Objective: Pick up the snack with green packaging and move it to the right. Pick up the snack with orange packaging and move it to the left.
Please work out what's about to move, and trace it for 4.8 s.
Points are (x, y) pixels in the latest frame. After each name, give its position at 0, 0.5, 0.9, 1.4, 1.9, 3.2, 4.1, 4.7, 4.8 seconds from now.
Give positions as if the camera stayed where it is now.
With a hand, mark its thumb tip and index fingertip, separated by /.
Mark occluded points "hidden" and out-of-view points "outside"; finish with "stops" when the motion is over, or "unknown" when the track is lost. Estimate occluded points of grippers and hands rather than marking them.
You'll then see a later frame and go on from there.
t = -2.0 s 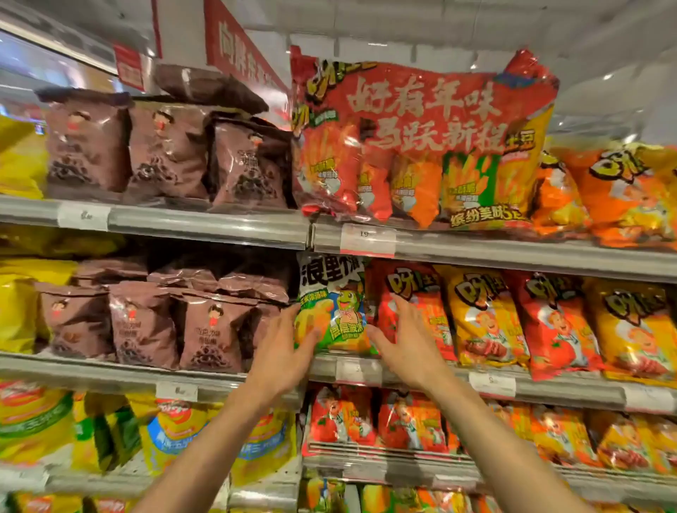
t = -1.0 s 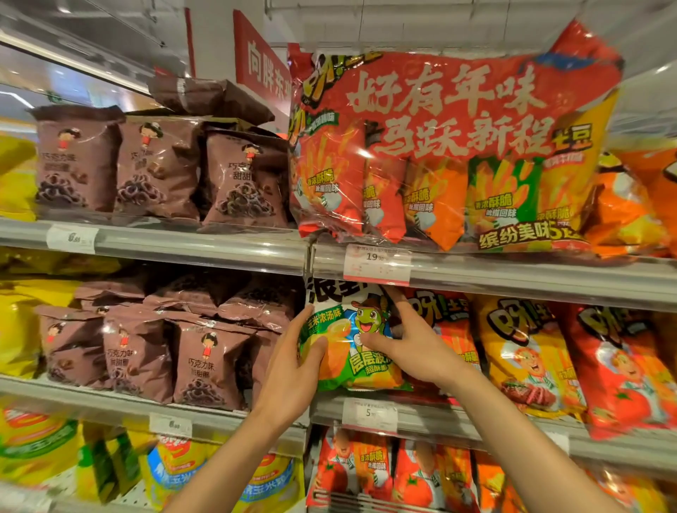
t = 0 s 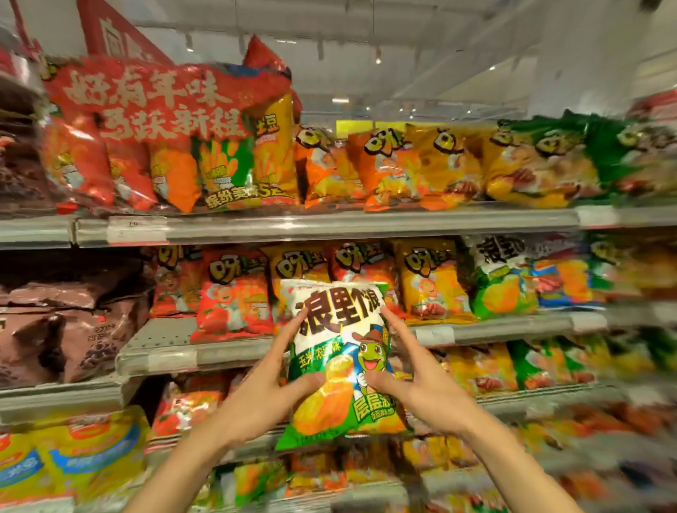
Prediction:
green and white corn chip bag: (341, 362) (582, 347) (629, 309) (659, 286) outside outside (665, 268) (658, 263) (658, 263)
orange potato stick bag: hidden (643, 266) (643, 266) (643, 266) (643, 266) outside outside outside outside
left hand: (325, 375)/(309, 306) (574, 361)/(552, 292) (630, 318)/(603, 265) (667, 290)/(627, 249) outside/(670, 240) outside (656, 265)/(643, 238) outside outside
right hand: (366, 374)/(381, 305) (609, 365)/(628, 302) (662, 321)/(663, 271) outside outside outside outside outside outside

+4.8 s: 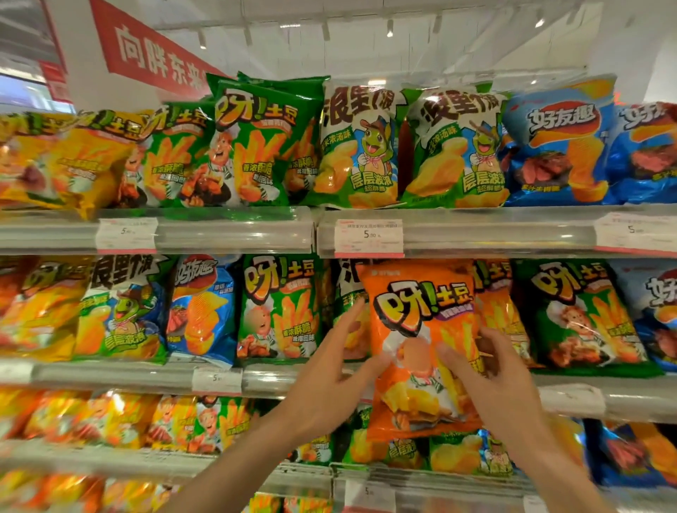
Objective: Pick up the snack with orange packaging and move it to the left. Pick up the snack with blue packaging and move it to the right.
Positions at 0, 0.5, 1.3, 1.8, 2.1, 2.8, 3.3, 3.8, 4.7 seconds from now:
orange potato stick bag: (423, 349) (258, 371) outside outside outside (45, 315) (129, 306) stops
green and white corn chip bag: (122, 307) (122, 307) (122, 307) (125, 306) (113, 305) (116, 335) (143, 350) (116, 361) (379, 475)
left hand: (391, 357)/(366, 297) (210, 393)/(202, 325) outside outside outside outside (91, 309)/(95, 275) (13, 345)/(37, 298) (356, 485)/(345, 375)
right hand: (446, 348)/(464, 323) (250, 373)/(291, 342) outside (102, 300)/(172, 286) (93, 289)/(165, 275) (101, 318)/(180, 284) (126, 336)/(211, 303) (97, 349)/(184, 326) (405, 463)/(477, 424)

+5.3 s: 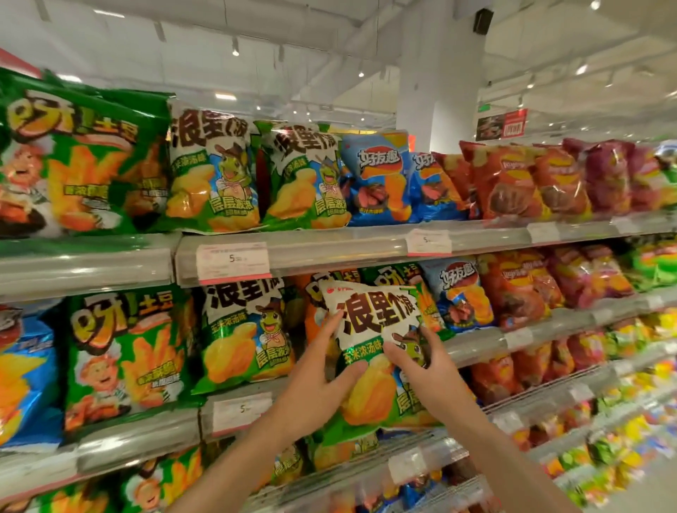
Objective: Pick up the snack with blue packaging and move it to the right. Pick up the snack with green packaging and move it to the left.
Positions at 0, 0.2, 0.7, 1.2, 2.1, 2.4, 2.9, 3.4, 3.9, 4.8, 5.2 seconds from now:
green and white corn chip bag: (372, 365) (377, 341) (401, 325) (441, 328) (430, 318) (383, 309) (336, 314) stops
orange potato stick bag: (320, 296) (320, 296) (320, 296) (346, 311) (364, 314) (324, 325) (292, 339) (313, 338) (348, 354) (36, 410) (69, 399)
left hand: (369, 360)/(345, 304) (368, 342)/(346, 291) (375, 314)/(345, 284) (353, 311)/(302, 290) (356, 293)/(321, 277) (315, 309)/(263, 287) (276, 329)/(252, 302) (294, 326)/(267, 300) (336, 353)/(297, 323) outside outside
right hand: (388, 341)/(418, 318) (387, 325)/(413, 305) (417, 312)/(430, 295) (463, 320)/(468, 302) (450, 306)/(458, 285) (396, 293)/(412, 272) (349, 306)/(371, 271) (344, 320)/(345, 285) (357, 361)/(348, 315) (60, 415)/(131, 344) (105, 399)/(159, 334)

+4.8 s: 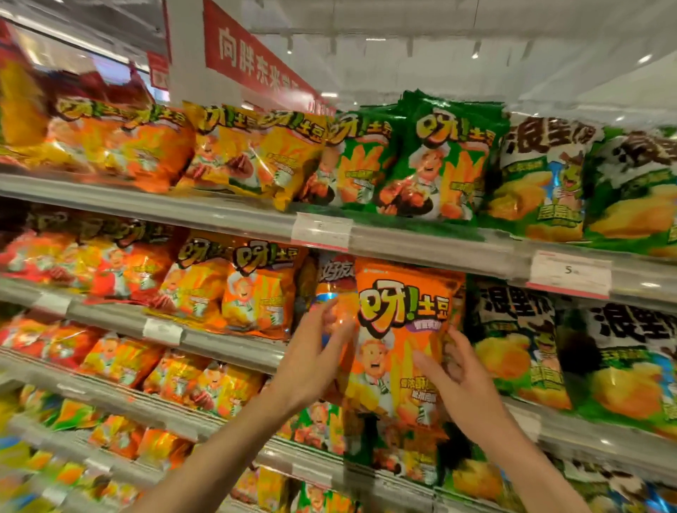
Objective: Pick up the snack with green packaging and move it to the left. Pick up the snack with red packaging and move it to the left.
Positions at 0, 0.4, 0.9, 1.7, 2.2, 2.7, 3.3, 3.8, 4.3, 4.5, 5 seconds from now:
orange potato stick bag: (402, 344) (425, 347) (439, 353) (346, 308) (332, 305) stops
blue potato chip bag: (334, 291) (350, 307) (355, 307) (240, 304) (228, 311) (297, 336) (546, 400) outside outside outside outside
left hand: (354, 320)/(343, 295) (347, 300)/(321, 279) (351, 287)/(322, 253) (225, 303)/(201, 261) (219, 313)/(190, 272) (281, 333)/(261, 288) (520, 389)/(497, 333) outside outside outside outside
right hand: (418, 355)/(444, 317) (447, 357)/(472, 318) (469, 359)/(484, 327) (360, 298)/(391, 280) (341, 300)/(370, 278) (314, 338)/(334, 315) (570, 404)/(579, 375) outside outside outside outside

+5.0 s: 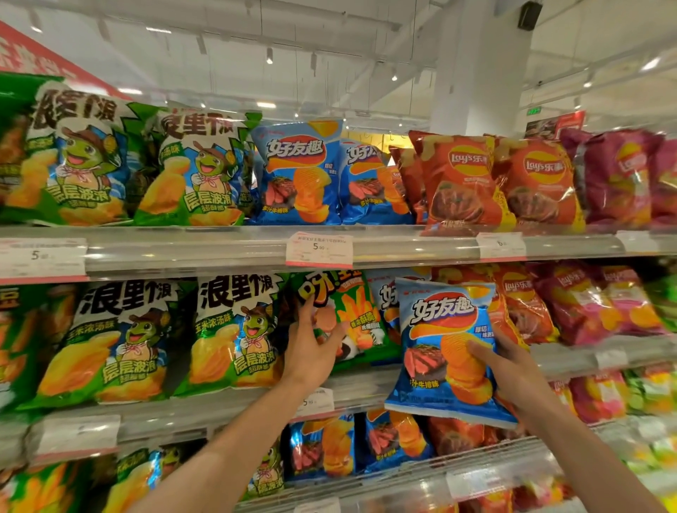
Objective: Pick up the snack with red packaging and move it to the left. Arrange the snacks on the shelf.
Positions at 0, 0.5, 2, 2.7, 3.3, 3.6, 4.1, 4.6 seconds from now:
blue potato chip bag: (446, 349) (453, 346) (324, 326) hidden hidden hidden hidden hidden
green potato stick bag: (349, 317) (349, 325) (255, 361) outside outside outside outside outside
left hand: (344, 322)/(312, 293) (340, 326)/(314, 282) (206, 373)/(196, 325) outside unknown
right hand: (470, 339)/(467, 326) (475, 338)/(472, 326) (253, 365)/(264, 341) outside unknown

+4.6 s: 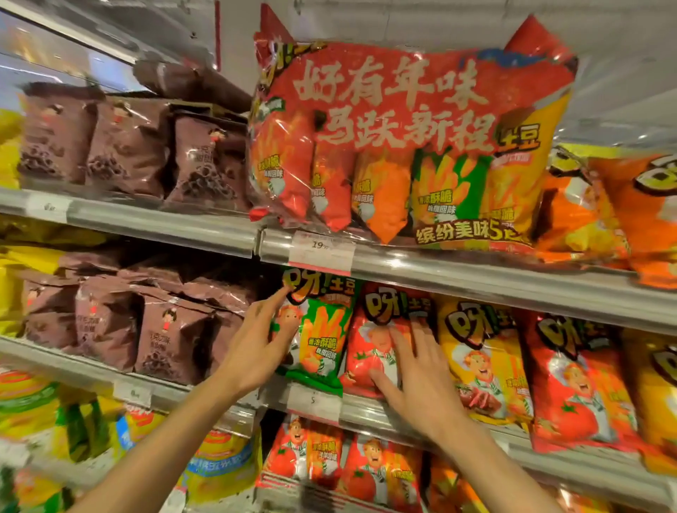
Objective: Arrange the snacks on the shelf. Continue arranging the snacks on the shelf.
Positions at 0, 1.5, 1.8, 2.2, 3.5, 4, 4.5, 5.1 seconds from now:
green potato stick bag: (315, 328) (316, 322) (313, 326) (313, 326) (313, 326) (316, 326) (318, 326) (291, 322)
red tomato potato stick bag: (580, 381) (580, 381) (568, 368) (567, 382) (530, 406) (301, 350) (243, 355) (194, 338)
left hand: (293, 316)/(287, 284) (321, 339)/(313, 309) (434, 362)/(431, 340) (583, 385)/(555, 338) (517, 374)/(499, 331) (293, 331)/(283, 295) (224, 351)/(225, 319) (169, 343)/(172, 317)
right hand: (371, 367)/(392, 324) (402, 367)/(433, 321) (554, 368)/(601, 353) (597, 376)/(617, 370) (580, 398)/(575, 396) (356, 314)/(366, 318) (320, 310)/(343, 309) (292, 309)/(321, 317)

